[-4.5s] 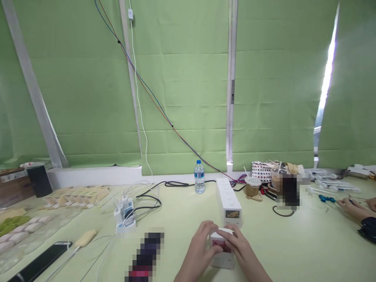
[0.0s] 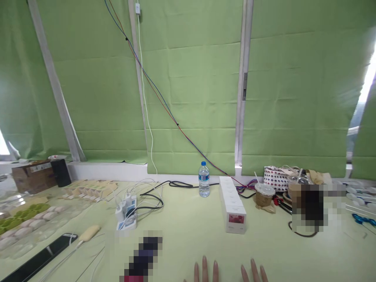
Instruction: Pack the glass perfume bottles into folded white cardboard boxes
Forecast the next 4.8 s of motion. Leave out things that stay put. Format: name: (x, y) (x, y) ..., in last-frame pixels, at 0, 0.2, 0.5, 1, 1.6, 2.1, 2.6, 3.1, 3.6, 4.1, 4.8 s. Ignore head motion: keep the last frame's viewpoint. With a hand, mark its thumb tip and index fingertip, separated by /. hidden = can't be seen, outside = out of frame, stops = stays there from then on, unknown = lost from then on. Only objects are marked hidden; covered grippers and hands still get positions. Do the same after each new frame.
white perfume box with red picture: (236, 222) (236, 222) (236, 222) (236, 222) (233, 220) (231, 229) (222, 227) (221, 223) (191, 216) (209, 223) (215, 217)
white folded cardboard insert: hidden hidden hidden hidden hidden hidden hidden (230, 235) (235, 237) (246, 237) (246, 237)

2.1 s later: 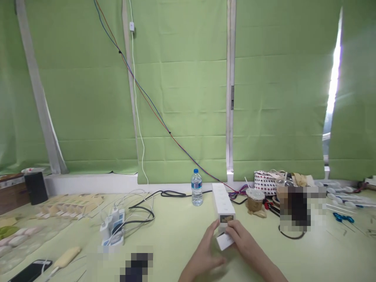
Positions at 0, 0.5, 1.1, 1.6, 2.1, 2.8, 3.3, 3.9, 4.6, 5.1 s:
white perfume box with red picture: (226, 239) (216, 238) (216, 234) (185, 229) (202, 235) (208, 227) (182, 214) stops
white folded cardboard insert: hidden hidden (224, 246) (230, 248) (240, 246) (240, 246) (226, 251) (223, 246) (167, 235) (158, 232)
pink glass perfume bottle: hidden hidden hidden hidden hidden hidden hidden (223, 252) (224, 261) (228, 261)
gold perfume cap: hidden hidden hidden hidden hidden hidden hidden (232, 246) (237, 258) (235, 257)
left hand: (221, 264)/(218, 222) (219, 254)/(217, 228) (214, 229)/(221, 222) (193, 223)/(190, 218) (195, 222)/(206, 229) (208, 229)/(206, 225) (190, 222)/(189, 226) (213, 232)/(213, 236) (158, 215)/(161, 207) (231, 272)/(231, 253)
right hand: (231, 237)/(223, 233) (231, 250)/(226, 250) (223, 237)/(221, 242) (233, 236)/(233, 240) (215, 252)/(211, 243) (215, 247)/(218, 252) (233, 250)/(234, 248) (235, 245)/(229, 242) (244, 259)/(235, 260) (239, 264)/(235, 265)

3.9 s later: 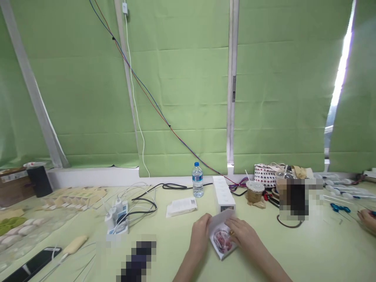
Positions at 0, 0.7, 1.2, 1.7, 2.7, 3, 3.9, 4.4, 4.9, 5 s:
white folded cardboard insert: (222, 233) (168, 225) (159, 223) stops
pink glass perfume bottle: (222, 239) (223, 247) (227, 247) (231, 239) (260, 210) (260, 214) stops
gold perfume cap: (231, 233) (236, 244) (234, 243) (242, 234) (270, 213) (274, 218) stops
white perfume box with yellow-green picture: (227, 208) (227, 208) (227, 208) (227, 208) (227, 208) (228, 209) (236, 232) (229, 229) (223, 225) (223, 224)
left hand: (213, 221)/(213, 225) (159, 206)/(162, 199) (229, 256)/(230, 240) (236, 248)/(234, 234) (257, 222)/(256, 206) (234, 224)/(237, 214) (240, 244)/(234, 230) (230, 236)/(229, 216) (228, 235)/(223, 215) (226, 233)/(222, 215)
right hand: (234, 232)/(228, 230) (242, 245)/(233, 245) (237, 249)/(233, 250) (245, 237)/(241, 236) (270, 213)/(264, 209) (273, 216)/(274, 217) (239, 214)/(231, 223) (234, 226)/(229, 211) (236, 220)/(234, 212) (234, 222)/(232, 220)

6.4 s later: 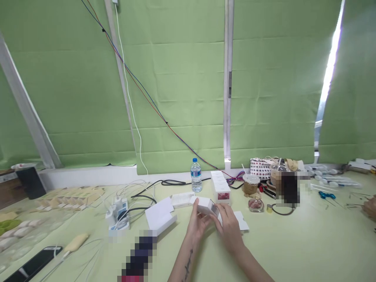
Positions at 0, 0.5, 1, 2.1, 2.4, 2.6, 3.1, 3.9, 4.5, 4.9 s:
white perfume box with yellow-green picture: (206, 207) (196, 200) (171, 193) (167, 191) stops
white folded cardboard insert: (240, 222) (240, 222) (230, 223) (226, 229) (189, 212) (186, 211) stops
green glass perfume bottle: hidden hidden hidden (246, 231) (241, 231) (240, 231) (233, 229) (255, 221) (251, 209) (261, 210)
gold perfume cap: hidden hidden hidden (254, 227) (253, 228) (252, 228) (245, 230) (262, 221) (274, 211) (273, 205)
left hand: (199, 198)/(205, 204) (196, 200)/(189, 201) (179, 190)/(165, 186) (217, 239)/(217, 220) (191, 218)/(195, 202) (221, 227)/(222, 209) (240, 242)/(234, 222) (253, 227)/(258, 216) (255, 214)/(249, 205) (258, 213)/(257, 203)
right hand: (214, 214)/(213, 206) (205, 208)/(207, 211) (241, 208)/(244, 222) (258, 236)/(252, 232) (258, 237)/(249, 232) (254, 237)/(248, 233) (249, 234)/(244, 231) (263, 223)/(258, 224) (273, 215)/(270, 210) (273, 210)/(271, 203)

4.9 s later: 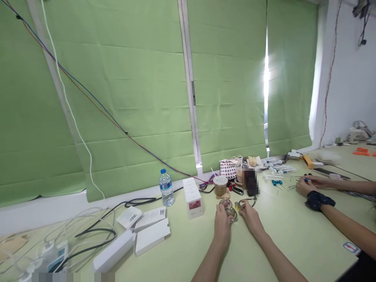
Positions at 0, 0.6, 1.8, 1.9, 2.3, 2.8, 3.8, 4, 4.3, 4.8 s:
white perfume box with red picture: (195, 208) (194, 207) (200, 245) (197, 244) (197, 247) (188, 255) (174, 258) stops
pink glass perfume bottle: hidden hidden hidden hidden hidden (208, 259) (225, 256) (230, 243) (236, 221) (222, 212)
metallic perfume cap: hidden hidden hidden hidden hidden (225, 252) (244, 241) (248, 232) (248, 216) (223, 202)
left hand: (229, 218)/(227, 207) (197, 216)/(194, 210) (205, 262)/(202, 229) (203, 251)/(203, 228) (204, 253)/(203, 231) (188, 281)/(190, 239) (231, 269)/(226, 249) (236, 254)/(230, 233) (236, 229)/(235, 217) (221, 219)/(219, 215)
right hand: (241, 210)/(239, 204) (222, 210)/(218, 206) (213, 246)/(209, 243) (209, 240)/(210, 247) (209, 245)/(207, 247) (222, 252)/(219, 255) (243, 244)/(241, 249) (248, 234)/(246, 234) (247, 219)/(246, 217) (227, 210)/(219, 204)

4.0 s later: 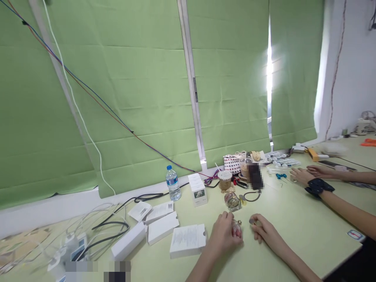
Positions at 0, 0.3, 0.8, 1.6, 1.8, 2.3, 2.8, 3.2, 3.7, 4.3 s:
pink glass perfume bottle: (236, 231) (242, 211) (228, 203) (239, 208) stops
metallic perfume cap: (253, 222) (253, 208) (228, 194) hidden hidden hidden hidden hidden hidden hidden
white perfume box with green picture: (199, 197) (199, 197) (199, 197) (208, 214) (211, 216) (213, 211) (210, 213) (210, 212) (195, 215) (195, 212)
green glass perfume bottle: hidden hidden hidden hidden hidden hidden hidden hidden (220, 226) (227, 222)
silver perfume cap: hidden hidden hidden hidden hidden hidden hidden hidden (232, 229) (247, 223)
left hand: (242, 241)/(236, 223) (242, 220)/(240, 209) (227, 211)/(225, 207) (209, 229)/(214, 207) (213, 232)/(218, 206) (213, 223)/(213, 203) (208, 213)/(212, 203) (209, 221)/(213, 205) (205, 231)/(211, 204) (232, 236)/(227, 216)
right hand: (253, 223)/(251, 224) (252, 210)/(251, 208) (233, 203)/(224, 197) (213, 207)/(208, 209) (216, 209)/(211, 211) (222, 213)/(218, 216) (217, 209)/(216, 215) (218, 217)/(214, 217) (232, 229)/(230, 231) (248, 227)/(245, 226)

